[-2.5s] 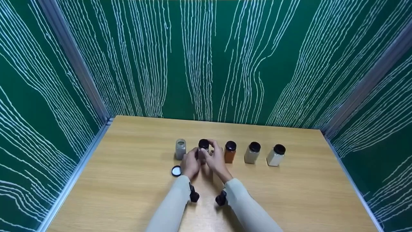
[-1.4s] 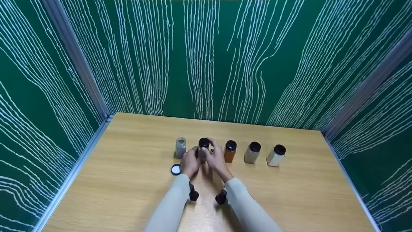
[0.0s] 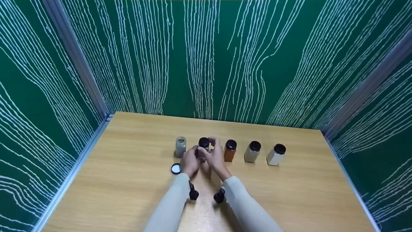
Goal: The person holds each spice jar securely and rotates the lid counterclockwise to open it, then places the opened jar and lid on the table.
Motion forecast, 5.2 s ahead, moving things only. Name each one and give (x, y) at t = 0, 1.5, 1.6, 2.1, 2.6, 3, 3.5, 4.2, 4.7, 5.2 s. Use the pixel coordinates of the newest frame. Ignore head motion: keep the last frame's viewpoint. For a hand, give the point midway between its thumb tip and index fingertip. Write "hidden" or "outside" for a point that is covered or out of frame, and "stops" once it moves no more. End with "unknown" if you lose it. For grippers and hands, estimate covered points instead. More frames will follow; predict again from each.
black lid of the pale spice jar: (204, 142) (204, 142) (204, 141) (204, 142) (204, 139) (207, 138) (208, 139) (210, 147) (212, 156) (210, 162)
right hand: (212, 141) (213, 141) (213, 140) (213, 140) (213, 138) (214, 136) (215, 137) (217, 145) (218, 155) (217, 160)

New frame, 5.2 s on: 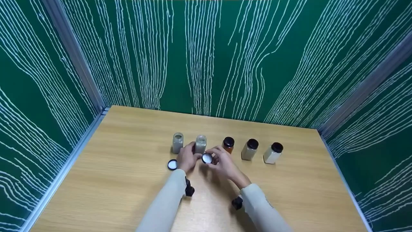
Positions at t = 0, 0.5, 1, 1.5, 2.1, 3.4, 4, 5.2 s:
black lid of the pale spice jar: (207, 159) (204, 164) (200, 166) (199, 169) stops
left hand: (208, 147) (208, 148) (208, 148) (208, 148) (208, 148) (206, 146) (206, 146) (229, 151)
right hand: (214, 157) (212, 163) (209, 163) (207, 164) (207, 165) (227, 149) (239, 143) (244, 142)

